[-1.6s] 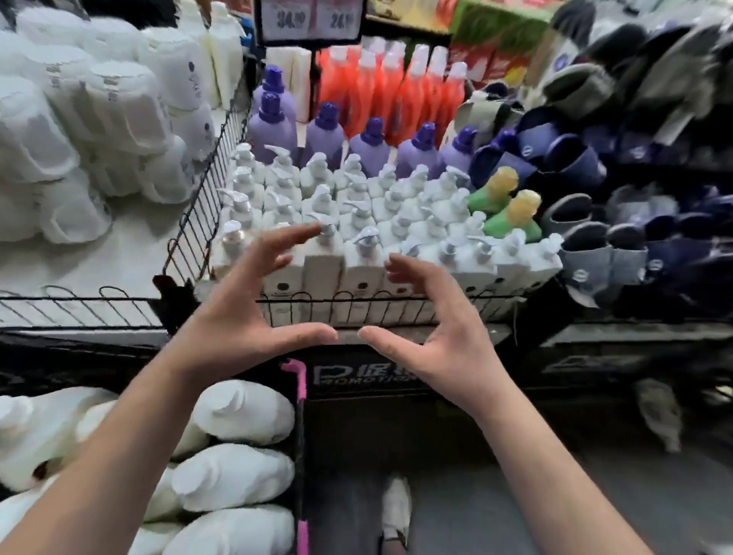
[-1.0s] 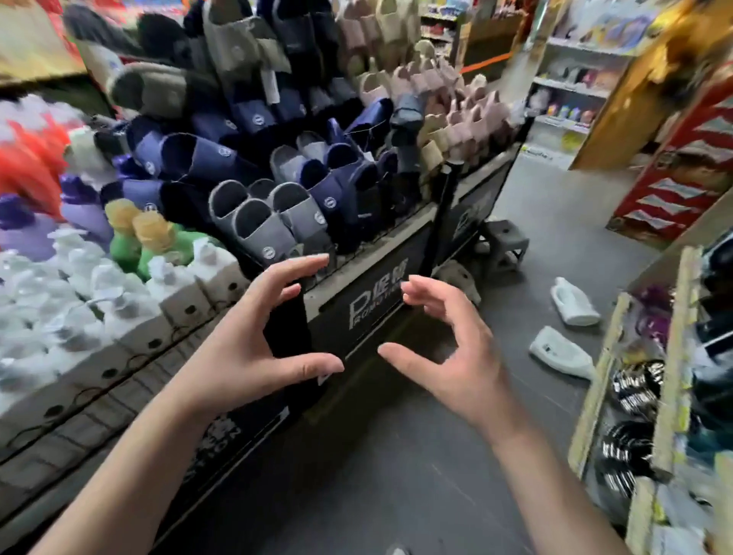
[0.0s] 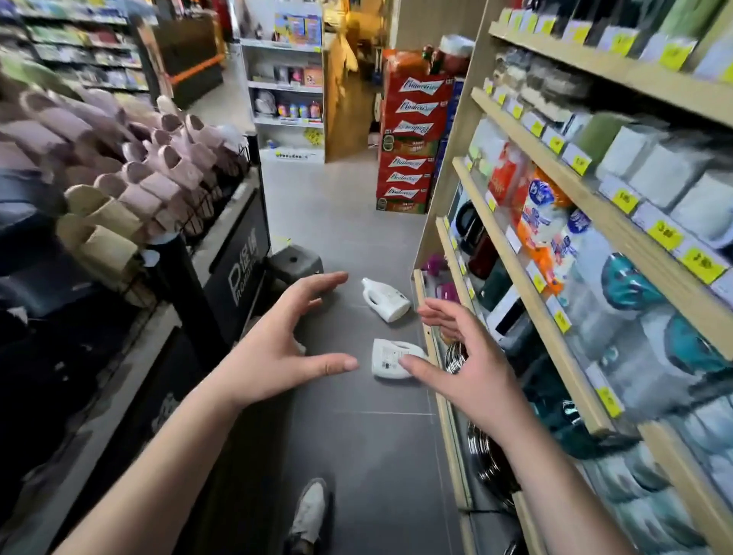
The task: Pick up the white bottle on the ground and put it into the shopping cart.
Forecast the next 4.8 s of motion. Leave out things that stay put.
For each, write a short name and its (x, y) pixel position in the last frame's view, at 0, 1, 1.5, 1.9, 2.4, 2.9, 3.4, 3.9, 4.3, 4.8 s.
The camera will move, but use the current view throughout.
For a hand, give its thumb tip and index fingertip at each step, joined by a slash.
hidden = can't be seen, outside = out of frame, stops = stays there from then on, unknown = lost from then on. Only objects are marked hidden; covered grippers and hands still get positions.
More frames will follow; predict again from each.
white laundry detergent bottle: (396, 359) (396, 359) (396, 359) (396, 359) (396, 359) (397, 361) (389, 360) (388, 360) (387, 350) (388, 324)
left hand: (356, 359)/(344, 275) (410, 200)/(402, 183) (416, 233)/(410, 224) (407, 293)/(407, 283) (395, 343)/(398, 334) (393, 354)/(395, 341) (387, 359)/(372, 351) (395, 342)/(383, 340) (391, 333)/(380, 329) (386, 324)/(383, 307)
right hand: (402, 364)/(424, 307) (428, 225)/(439, 209) (428, 252)/(441, 244) (404, 301)/(418, 305) (404, 356)/(417, 369) (406, 353)/(420, 363) (394, 347)/(408, 343) (397, 342)/(404, 356) (394, 337)/(404, 345) (390, 331)/(404, 324)

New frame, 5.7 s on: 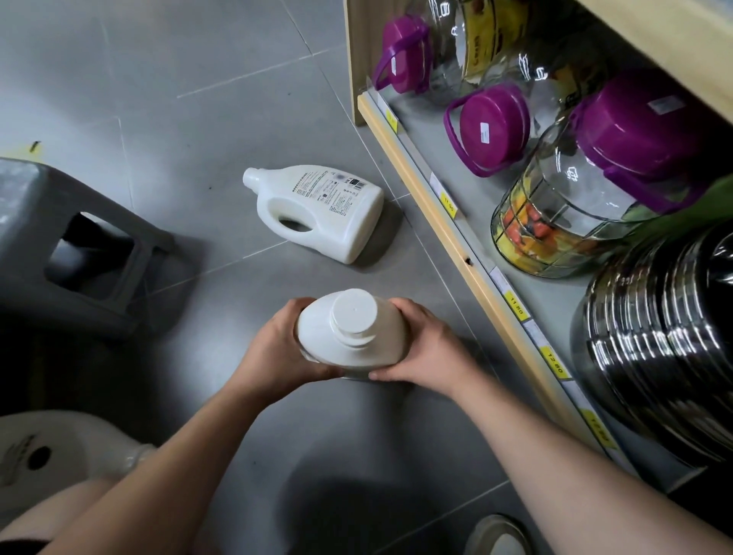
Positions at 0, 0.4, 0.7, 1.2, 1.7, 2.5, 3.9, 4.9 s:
white laundry detergent bottle: (353, 333) (297, 316) hidden hidden hidden hidden hidden hidden
left hand: (343, 375)/(324, 310) (316, 393)/(279, 294) unknown
right hand: (373, 376)/(385, 305) (363, 396)/(374, 280) unknown

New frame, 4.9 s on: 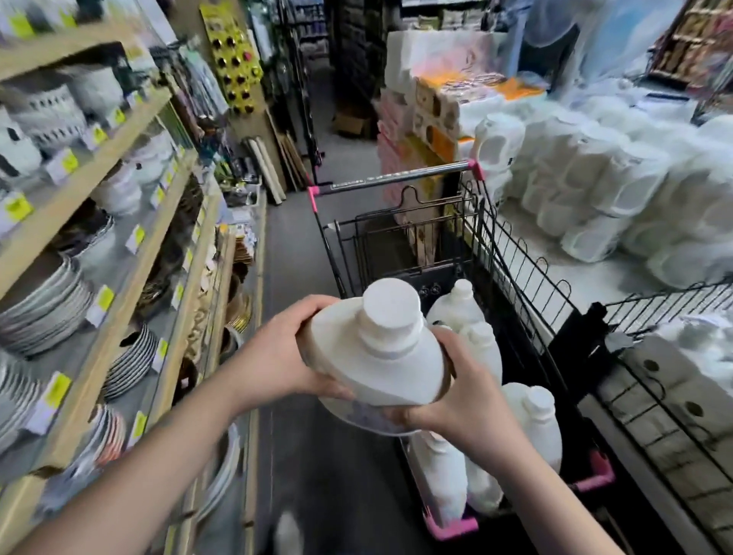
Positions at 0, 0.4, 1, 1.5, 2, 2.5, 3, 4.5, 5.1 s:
white laundry detergent bottle: (376, 360) (352, 264) (361, 251) (356, 259) (352, 253) (355, 253) (353, 250) hidden hidden
left hand: (353, 399)/(352, 310) (337, 296)/(357, 245) (346, 268)/(377, 239) (337, 271)/(365, 255) (340, 249)/(361, 227) (349, 248)/(370, 226) (366, 235)/(391, 212) outside unknown
right hand: (387, 423)/(408, 340) (341, 295)/(369, 256) (339, 267)/(373, 256) (344, 278)/(377, 269) (344, 277)/(376, 270) (350, 270)/(383, 268) (376, 241)/(406, 229) unknown

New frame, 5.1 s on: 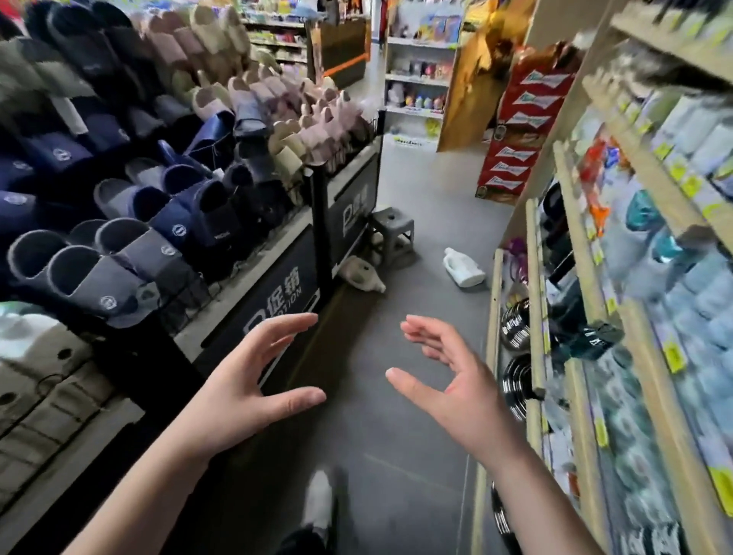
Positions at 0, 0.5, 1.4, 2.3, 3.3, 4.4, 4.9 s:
white laundry detergent bottle: (361, 275) (361, 275) (361, 275) (361, 275) (365, 277) (379, 278) (379, 281)
left hand: (323, 395)/(317, 322) (364, 181)/(362, 164) (391, 136)/(381, 131) (365, 249)/(351, 253) (362, 269)/(347, 271) (364, 283)/(363, 267) (369, 270)/(359, 288)
right hand: (388, 373)/(406, 323) (399, 209)/(408, 185) (405, 147)/(403, 136) (377, 236)/(376, 231) (372, 278)/(381, 281) (386, 272)/(398, 273) (374, 267)/(379, 265)

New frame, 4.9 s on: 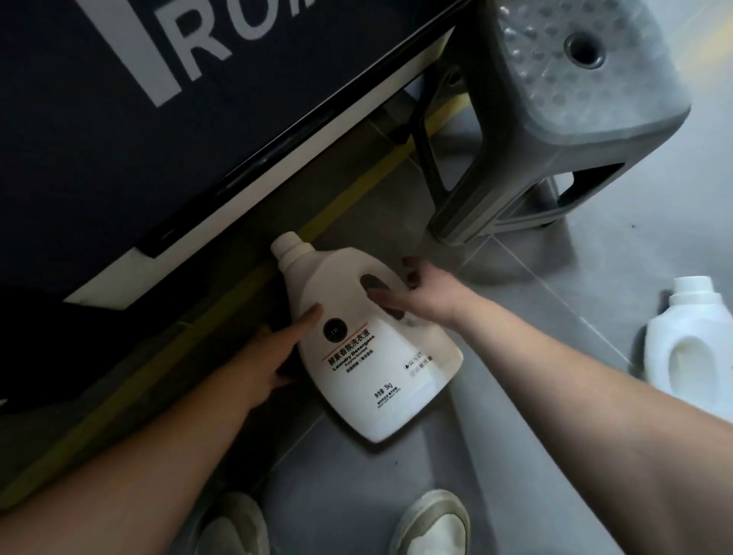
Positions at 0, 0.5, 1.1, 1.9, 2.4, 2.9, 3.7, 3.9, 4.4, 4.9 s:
white laundry detergent bottle: (366, 341) (366, 339) (368, 288) (375, 277) (381, 298) (462, 241) hidden hidden hidden hidden
left hand: (328, 308)/(295, 317) (337, 311)/(318, 319) (351, 280)/(322, 250) (355, 327)/(338, 226) (354, 356)/(355, 260) (388, 361)/(415, 156) unknown
right hand: (367, 291)/(404, 261) (354, 289)/(392, 271) (388, 270)/(424, 243) (402, 315)/(415, 221) (400, 346)/(406, 250) (524, 364)/(556, 129) unknown

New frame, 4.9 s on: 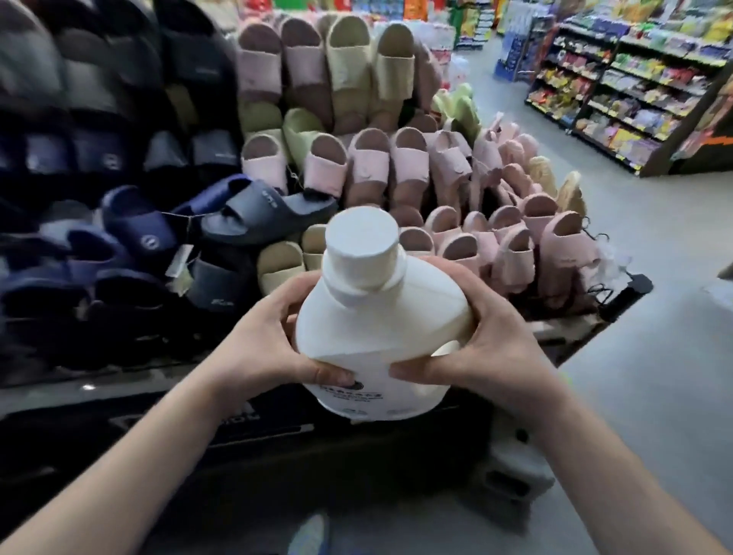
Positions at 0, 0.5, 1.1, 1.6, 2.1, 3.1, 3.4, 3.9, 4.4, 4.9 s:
white laundry detergent bottle: (380, 326) (9, 458) outside hidden hidden hidden hidden outside outside outside
left hand: (340, 385)/(344, 285) outside unknown
right hand: (397, 376)/(405, 272) (85, 473)/outside unknown

